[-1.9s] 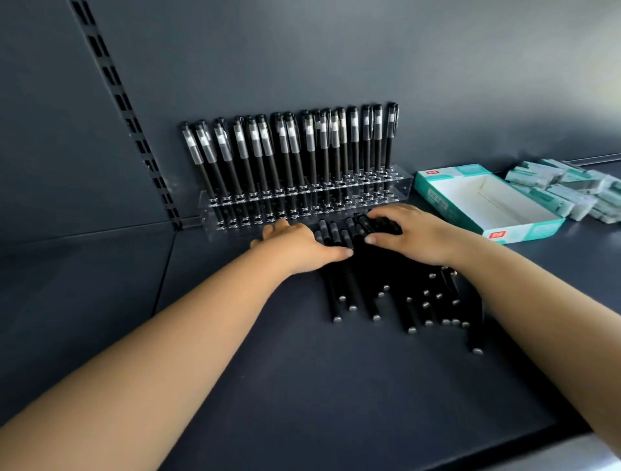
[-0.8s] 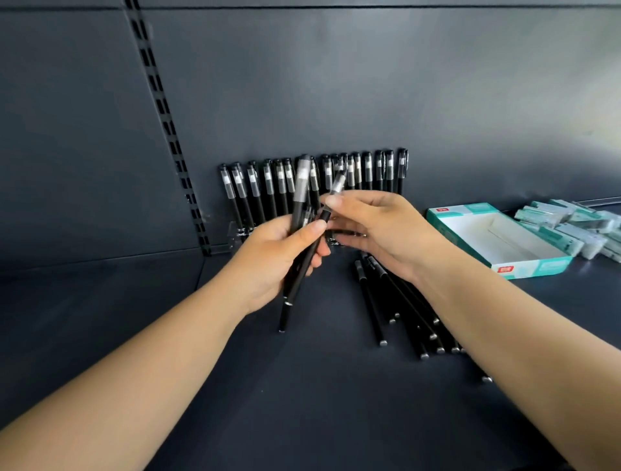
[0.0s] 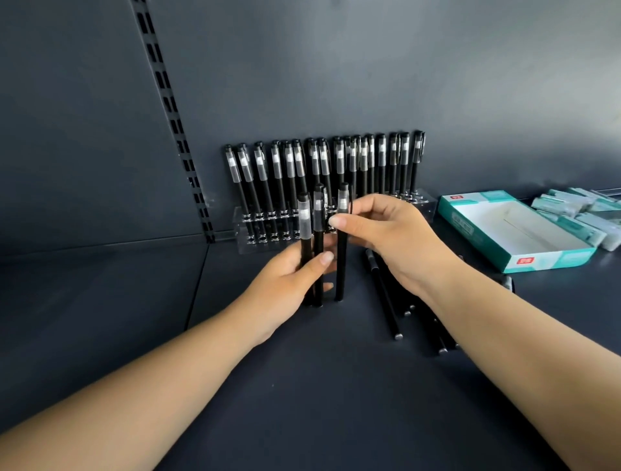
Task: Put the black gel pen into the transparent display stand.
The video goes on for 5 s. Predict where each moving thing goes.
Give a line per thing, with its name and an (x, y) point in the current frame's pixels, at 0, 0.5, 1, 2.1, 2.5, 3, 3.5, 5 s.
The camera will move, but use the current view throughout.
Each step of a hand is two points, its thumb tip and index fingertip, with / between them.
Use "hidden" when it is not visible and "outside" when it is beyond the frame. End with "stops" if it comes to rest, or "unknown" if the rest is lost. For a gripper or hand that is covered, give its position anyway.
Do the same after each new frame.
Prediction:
black gel pen: (342, 243) (360, 202) (400, 147) hidden hidden hidden hidden hidden
black gel pen: (318, 247) (319, 219) (328, 207) (340, 186) (340, 185) (410, 143) (403, 152) hidden
black gel pen: (306, 249) (309, 220) (322, 206) (328, 190) (329, 189) (324, 194) (339, 205) (415, 169)
left hand: (330, 250)/(340, 233) (333, 226)/(345, 220) (323, 199)/(328, 207) (337, 200)/(338, 193) (338, 200)/(341, 192) (329, 211)/(342, 195) (344, 220)/(352, 197) (375, 222)/(368, 190)
right hand: (331, 222)/(339, 218) (362, 178)/(367, 180) (405, 126)/(407, 125) (352, 143)/(351, 156) (337, 168)/(344, 168) (413, 115)/(409, 123) (408, 124)/(409, 133) (400, 143)/(404, 153)

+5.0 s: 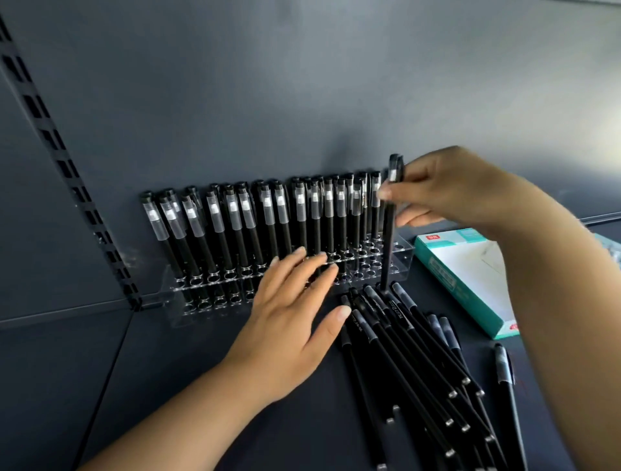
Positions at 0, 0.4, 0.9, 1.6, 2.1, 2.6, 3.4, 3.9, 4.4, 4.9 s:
black gel pen: (390, 221) (388, 192) (369, 222) hidden hidden hidden hidden hidden hidden hidden
black gel pen: hidden hidden hidden hidden hidden (320, 363) (335, 331) (435, 191) (407, 183) (383, 222)
black gel pen: hidden hidden hidden hidden hidden (329, 325) (321, 328) (337, 246) (338, 251) (336, 257)
black gel pen: hidden hidden hidden hidden hidden (298, 360) (298, 333) (324, 255) (333, 255) (333, 260)
left hand: (345, 306)/(334, 250) (340, 331)/(320, 246) (343, 330)/(320, 253) (352, 310)/(321, 288) (384, 351)/(319, 316) (347, 323)/(329, 343) (332, 351)/(341, 336) (347, 258)/(362, 246) (332, 253)/(343, 254) (335, 253)/(345, 254)
right hand: (371, 190)/(377, 201) (386, 161)/(385, 166) (359, 193)/(378, 191) (377, 221)/(383, 204) (375, 303)/(377, 290) (377, 300)/(377, 298) (339, 285)/(344, 310) (440, 157)/(440, 154) (407, 158)/(413, 154) (379, 203)/(394, 213)

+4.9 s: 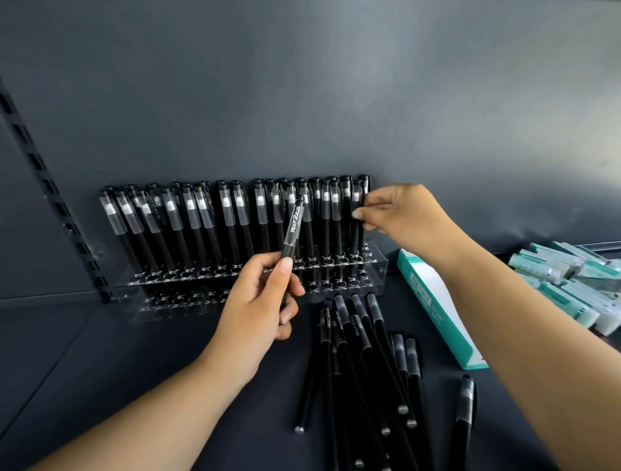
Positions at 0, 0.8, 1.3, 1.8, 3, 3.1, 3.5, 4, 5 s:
black gel pen: (289, 262) (293, 254) (345, 214) (386, 193) hidden hidden hidden hidden hidden
black gel pen: (285, 265) (278, 256) (278, 263) (282, 256) (236, 212) (201, 221) (135, 222) (119, 217) (126, 256)
left hand: (288, 258)/(300, 260) (294, 258)/(305, 262) (290, 261)/(301, 263) (279, 264)/(305, 262) (234, 232)/(245, 218) (203, 241)/(202, 226) (89, 284)/(94, 265) (133, 288)/(139, 264) (124, 280)/(132, 260)
right hand: (351, 211)/(369, 222) (328, 190)/(337, 221) (344, 171)/(353, 187) (381, 158)/(394, 177) (218, 162)/(228, 171) (157, 155)/(188, 188) (112, 163)/(93, 171) (120, 183)/(86, 169) (123, 238)/(113, 245)

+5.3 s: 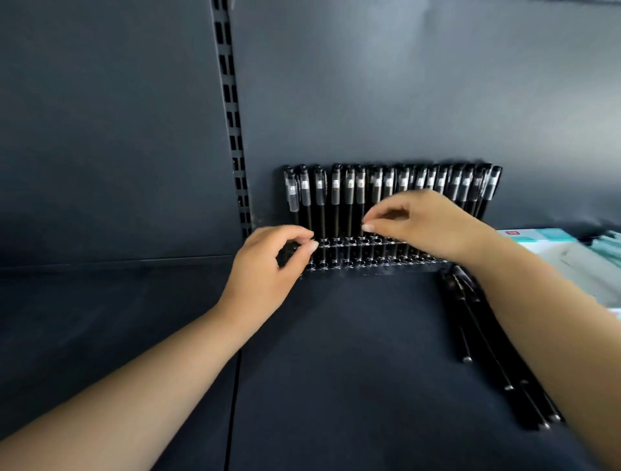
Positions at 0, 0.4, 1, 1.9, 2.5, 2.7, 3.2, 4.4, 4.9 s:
black gel pen: hidden hidden hidden (420, 319) (424, 221) (423, 252) (410, 267) (310, 222) (311, 222)
black gel pen: hidden hidden hidden (402, 348) (429, 261) (429, 285) (364, 268) (267, 242) (283, 237)
black gel pen: hidden hidden hidden (376, 331) (402, 270) (399, 286) (345, 278) (257, 246) (271, 240)
left hand: (317, 242)/(318, 235) (466, 305)/(441, 317) (471, 308)/(413, 288) (437, 323)/(398, 318) (430, 238)/(451, 238) (435, 267)/(443, 260) (371, 280)/(385, 271) (253, 235)/(272, 243) (269, 239)/(285, 250)
right hand: (358, 225)/(358, 227) (482, 273)/(481, 271) (474, 283)/(470, 281) (473, 295)/(466, 276) (448, 227)/(443, 239) (416, 239)/(429, 274) (405, 229)/(393, 208) (303, 196)/(317, 213) (283, 180)/(295, 208)

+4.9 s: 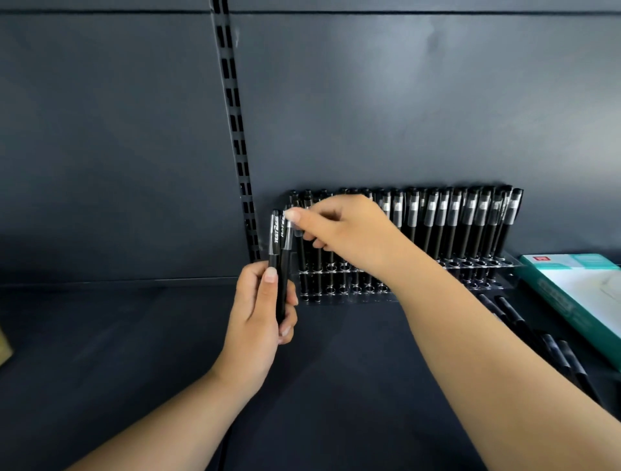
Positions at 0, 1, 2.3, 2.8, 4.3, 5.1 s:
black gel pen: (284, 264) (347, 212) hidden (332, 250) stops
black gel pen: (273, 267) (284, 274) (316, 280) (364, 202) (346, 250) (346, 250)
left hand: (270, 266)/(286, 277) (288, 276)/(290, 266) (324, 290)/(319, 283) (337, 313)/(314, 260) (431, 328)/(430, 349) (517, 366)/(454, 325)
right hand: (283, 208)/(298, 234) (348, 186)/(339, 178) (301, 240)/(319, 251) (366, 161)/(365, 175) (533, 315)/(532, 314) (536, 366)/(507, 325)

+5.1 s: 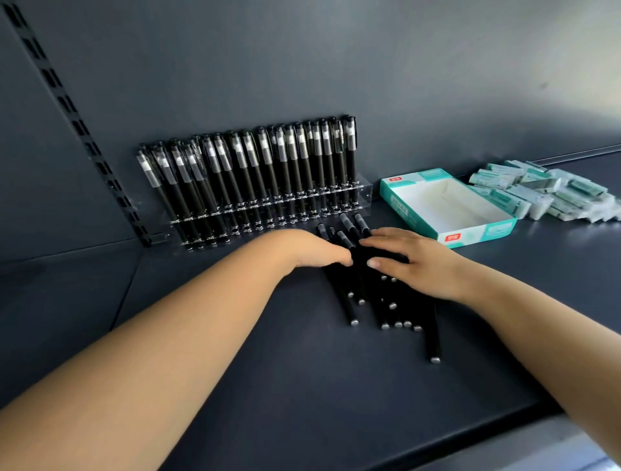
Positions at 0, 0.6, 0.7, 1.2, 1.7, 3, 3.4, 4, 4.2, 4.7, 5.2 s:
black gel pen: hidden (301, 231) (289, 200) (261, 248) (248, 168) (218, 186) stops
black gel pen: hidden (265, 281) (267, 262) (255, 254) (180, 214) (172, 206) (185, 197) (239, 145) (239, 149) (240, 178) (228, 185)
black gel pen: hidden (285, 222) (269, 188) (240, 223) (167, 214) (157, 210) (172, 199) (171, 198) (164, 200) (164, 208) (171, 202)
left hand: (353, 262)/(320, 245) (305, 227)/(309, 240) (290, 207)/(302, 215) (266, 253)/(276, 239) (193, 223)/(200, 222) (180, 218)/(185, 227) (187, 218)/(205, 217) (169, 219)/(181, 222) (175, 223)/(173, 219) (184, 224)/(179, 228) (190, 224)/(185, 233)
right hand: (366, 259)/(352, 234) (349, 238)/(342, 231) (316, 206)/(307, 217) (252, 232)/(250, 263) (246, 156)/(251, 142) (216, 181)/(219, 176) (171, 190)/(185, 204) (229, 130)/(246, 145) (230, 133)/(250, 148) (231, 165)/(257, 175) (213, 161)/(237, 181)

